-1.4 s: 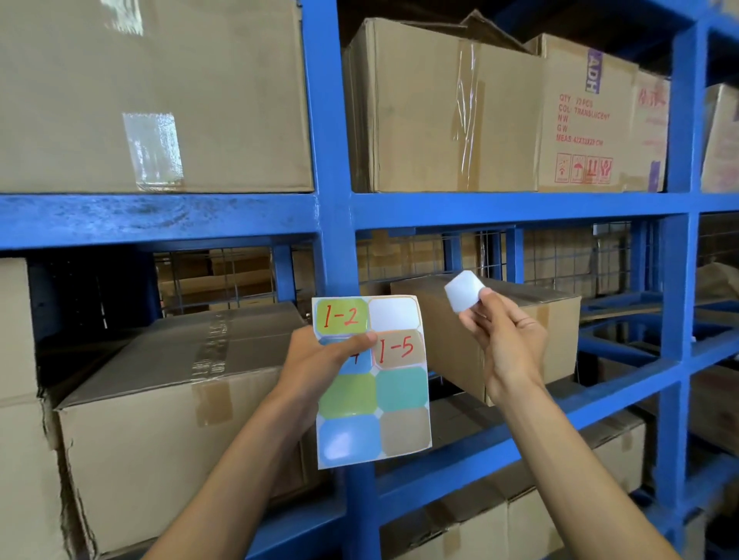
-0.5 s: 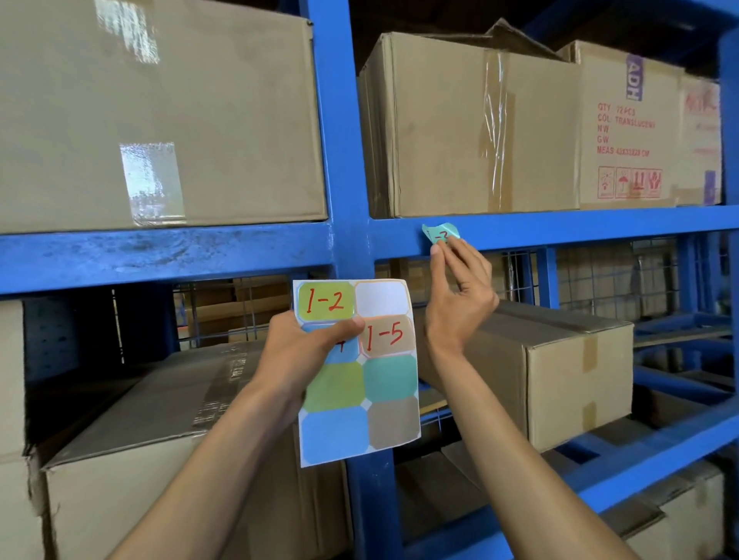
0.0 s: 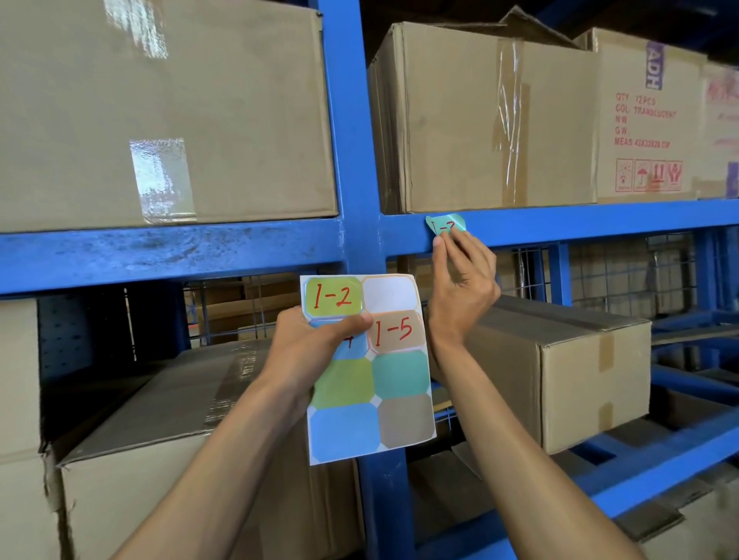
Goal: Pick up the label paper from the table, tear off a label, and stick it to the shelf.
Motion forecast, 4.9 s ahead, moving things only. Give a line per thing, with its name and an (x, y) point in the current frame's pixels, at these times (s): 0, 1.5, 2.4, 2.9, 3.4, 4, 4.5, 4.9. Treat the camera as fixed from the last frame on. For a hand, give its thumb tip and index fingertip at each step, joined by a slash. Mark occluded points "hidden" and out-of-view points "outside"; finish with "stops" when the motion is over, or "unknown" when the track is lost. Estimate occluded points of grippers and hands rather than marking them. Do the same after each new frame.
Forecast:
sheet of colored labels: (368, 366) (377, 364) (379, 382) (373, 405) (403, 477) (434, 542) outside outside
tan label marked 1-5: (395, 330) (405, 328) (409, 344) (405, 364) (429, 432) (472, 498) (485, 536) outside
blue label marked 1-4: (345, 342) (354, 340) (357, 357) (350, 378) (372, 448) (406, 505) outside outside
green label marked 1-2: (334, 297) (343, 297) (343, 313) (333, 330) (357, 397) (390, 451) (391, 505) outside
left hand: (371, 318)/(362, 313) (378, 316)/(369, 311) (381, 332)/(370, 328) (376, 351)/(366, 346) (394, 419)/(394, 409) (425, 472)/(426, 466) (426, 534)/(422, 533) outside
right hand: (437, 241)/(450, 232) (425, 261)/(430, 239) (409, 288)/(425, 221) (411, 324)/(433, 248) (442, 420)/(436, 382) (455, 533)/(458, 466) (503, 532)/(492, 529) outside

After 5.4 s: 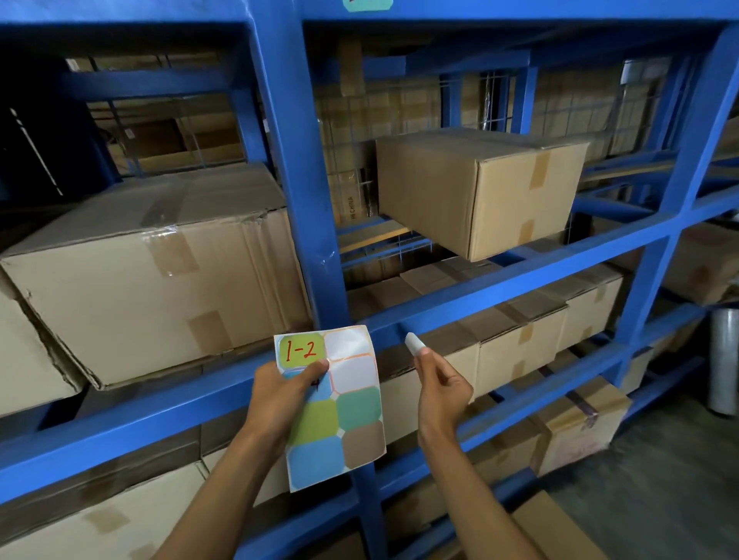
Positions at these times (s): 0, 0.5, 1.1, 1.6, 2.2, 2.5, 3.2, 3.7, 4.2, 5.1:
sheet of colored labels: (331, 404) (326, 400) (318, 400) (321, 396) stops
tan label marked 1-5: (415, 344) (405, 334) (394, 334) stops
right hand: (426, 352)/(426, 343) (404, 348)/(413, 335) (394, 348)/(398, 338) (389, 350)/(393, 339) (382, 352)/(386, 338) (378, 360)/(379, 341) (400, 338)/(409, 318) (402, 335)/(403, 331) (399, 334)/(401, 329) (400, 330)/(413, 329)

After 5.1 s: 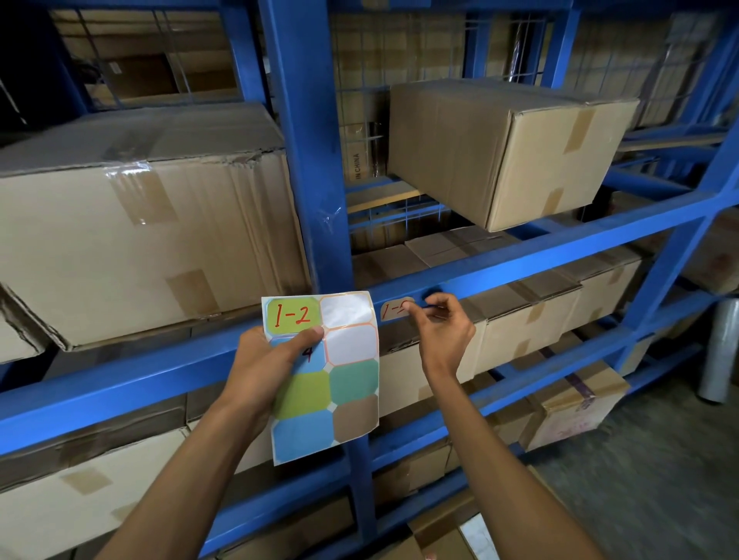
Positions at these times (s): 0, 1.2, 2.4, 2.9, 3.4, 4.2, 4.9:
sheet of colored labels: (323, 374) (323, 397) (124, 510) outside outside outside outside
blue label marked 1-4: (304, 354) (301, 377) (122, 479) outside outside outside (2, 530)
green label marked 1-2: (293, 314) (288, 336) (97, 428) outside outside outside outside
left hand: (321, 327)/(315, 327) (318, 349)/(315, 349) (103, 432)/(139, 440) outside/(6, 510) outside outside outside
right hand: (408, 303)/(422, 303) (380, 304)/(416, 304) (88, 513)/(140, 444) outside outside outside (11, 529)/(22, 527)

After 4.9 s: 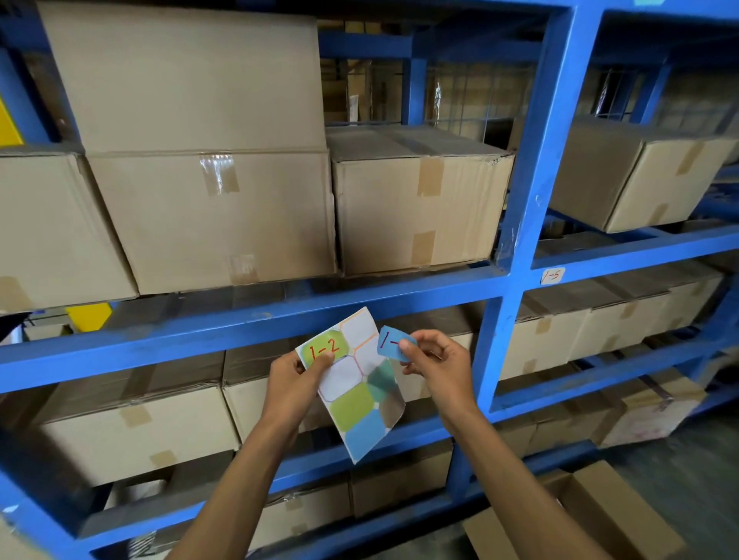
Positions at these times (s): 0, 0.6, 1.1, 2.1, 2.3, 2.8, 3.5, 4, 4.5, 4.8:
sheet of colored labels: (356, 383) (346, 378) (348, 375) (343, 373) (342, 373) (341, 372) (335, 377) (344, 367) (362, 374) (361, 356)
blue label marked 1-4: (396, 344) (398, 314) (392, 308) (394, 307) (394, 306) (393, 307) (392, 305) (393, 302) stops
green label marked 1-2: (324, 349) (321, 343) (325, 341) (321, 340) (322, 339) (323, 339) (312, 342) (320, 327) (338, 328) (339, 312)
left hand: (329, 353)/(333, 348) (324, 345)/(328, 341) (328, 342)/(331, 339) (324, 340)/(328, 336) (324, 340)/(328, 336) (326, 340)/(330, 336) (316, 344)/(321, 340) (313, 326)/(330, 325) (340, 336)/(357, 331) (339, 329)/(353, 315)
right hand: (402, 344)/(407, 343) (402, 311)/(406, 308) (396, 309)/(400, 306) (395, 302)/(418, 302) (403, 297)/(417, 305) (405, 310)/(419, 308) (378, 308)/(412, 305) (342, 324)/(350, 308) (351, 330)/(354, 323) (350, 310)/(359, 304)

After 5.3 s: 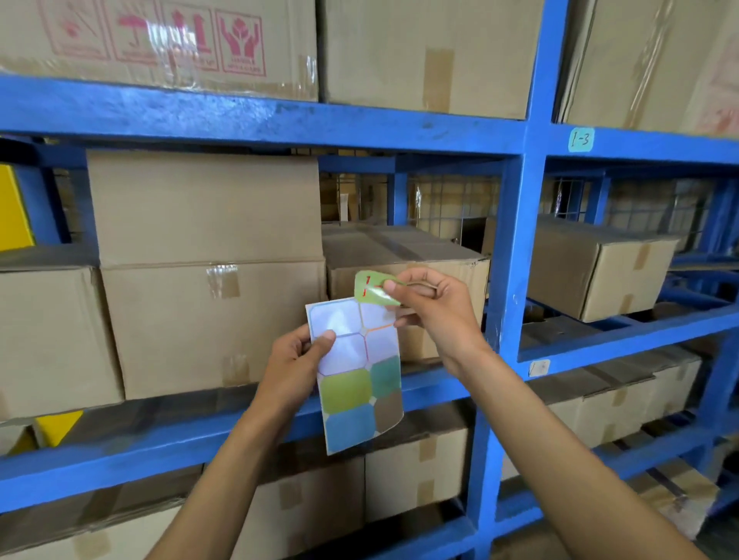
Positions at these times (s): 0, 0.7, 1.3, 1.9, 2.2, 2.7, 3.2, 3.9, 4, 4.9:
sheet of colored labels: (358, 372) (343, 256) (349, 252) (349, 256) (347, 258) (348, 260) (336, 266) (332, 282) (338, 282) (494, 378)
green label marked 1-2: (378, 289) (386, 133) (378, 131) stops
left hand: (332, 336)/(345, 334) (321, 209)/(326, 204) (329, 206)/(335, 199) (331, 212)/(338, 206) (330, 213)/(336, 206) (332, 215)/(339, 209) (317, 220)/(324, 213) (309, 232)/(316, 226) (312, 230)/(318, 226) (470, 371)/(464, 351)
right hand: (386, 288)/(395, 286) (391, 131)/(401, 133) (383, 122)/(392, 129) (381, 114)/(398, 127) (394, 106)/(405, 129) (388, 145)/(408, 135) (359, 125)/(407, 127) (388, 131)/(405, 156) (390, 157)/(400, 179) (533, 375)/(537, 378)

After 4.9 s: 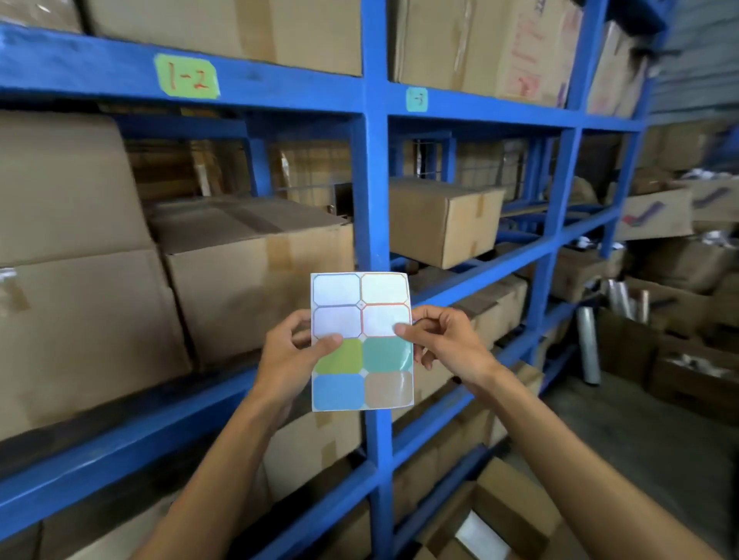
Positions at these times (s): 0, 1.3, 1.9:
left hand: (339, 339)/(331, 321) outside unknown

